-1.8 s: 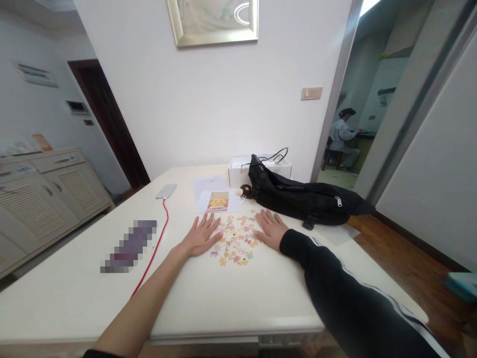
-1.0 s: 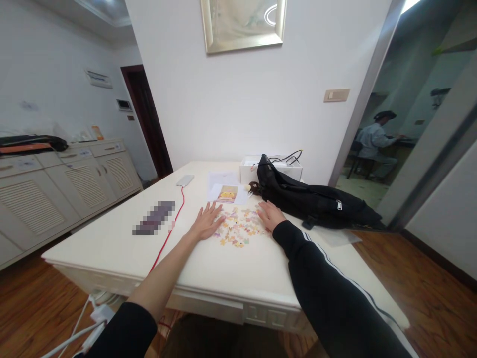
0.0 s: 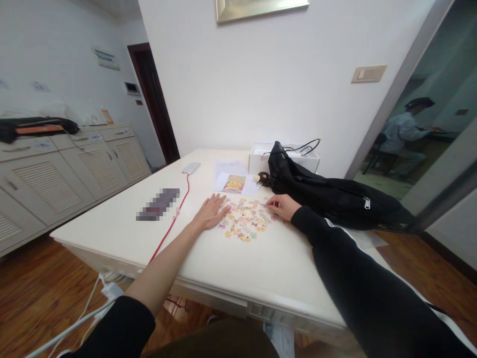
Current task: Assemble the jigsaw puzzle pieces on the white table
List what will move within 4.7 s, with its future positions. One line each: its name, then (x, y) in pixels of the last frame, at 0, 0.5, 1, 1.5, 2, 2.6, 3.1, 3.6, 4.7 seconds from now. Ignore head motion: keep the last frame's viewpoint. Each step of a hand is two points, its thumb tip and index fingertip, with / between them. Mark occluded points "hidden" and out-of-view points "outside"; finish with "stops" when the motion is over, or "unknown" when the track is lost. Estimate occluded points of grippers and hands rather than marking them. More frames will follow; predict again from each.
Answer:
pile of pastel jigsaw pieces: (244, 219) (244, 219) (244, 219) (244, 219) (244, 219) (243, 221) (240, 228) (235, 231) (233, 231)
left hand: (228, 207)/(225, 197) (233, 186)/(234, 183) (223, 180)/(226, 183) (222, 180)/(225, 184) (235, 201)/(241, 196) (233, 197)/(237, 198) (241, 211)/(245, 203) (238, 227)/(245, 211) (223, 187)/(223, 190)
right hand: (267, 206)/(265, 208) (259, 213)/(255, 209) (254, 210)/(254, 210) (249, 215)/(248, 209) (269, 206)/(269, 198) (260, 209)/(259, 199) (244, 217)/(251, 204) (239, 231)/(241, 212) (260, 196)/(259, 195)

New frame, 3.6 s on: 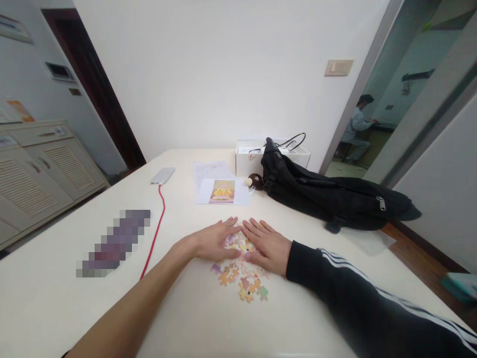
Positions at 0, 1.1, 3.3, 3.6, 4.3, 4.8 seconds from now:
left hand: (241, 253)/(243, 227) (213, 201)/(212, 203) unknown
right hand: (242, 258)/(239, 228) (258, 204)/(255, 202) (251, 191)/(248, 190) (260, 194)/(254, 191) (268, 209)/(266, 208) (267, 210)/(263, 210)

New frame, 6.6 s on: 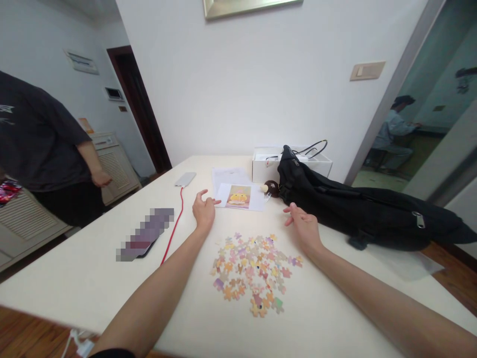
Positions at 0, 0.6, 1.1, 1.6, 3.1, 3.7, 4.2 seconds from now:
single pale jigsaw piece: hidden (223, 237) (235, 228) stops
left hand: (210, 198)/(208, 190) (217, 243)/(222, 234) (223, 222)/(233, 223) (225, 215)/(231, 214) stops
right hand: (290, 204)/(284, 221) (287, 211)/(280, 213) (285, 212)/(279, 215) (282, 215)/(277, 217) stops

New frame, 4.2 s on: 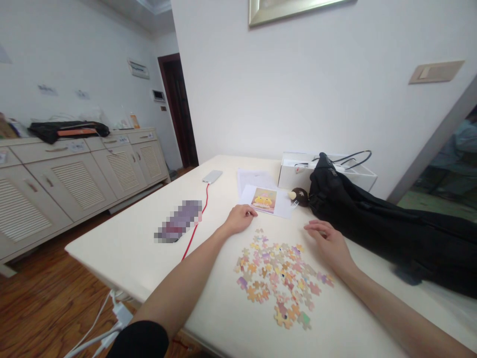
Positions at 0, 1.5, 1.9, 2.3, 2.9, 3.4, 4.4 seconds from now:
left hand: (248, 216)/(256, 217) (259, 229)/(261, 228) (260, 226)/(262, 225) (263, 228)/(259, 227) (261, 221)/(256, 223) stops

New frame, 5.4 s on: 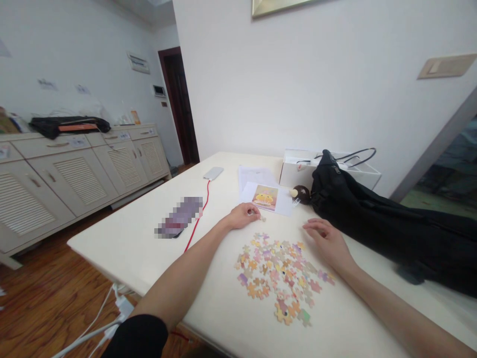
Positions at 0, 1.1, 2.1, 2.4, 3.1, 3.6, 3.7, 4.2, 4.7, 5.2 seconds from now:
left hand: (259, 217)/(258, 216) (259, 216)/(259, 217) (259, 217)/(258, 217) (259, 218)/(258, 218) (260, 218)/(259, 218) (262, 221)/(258, 220) (262, 221)/(257, 221) (258, 219)/(267, 220) (262, 221)/(272, 217) (267, 223)/(270, 225)

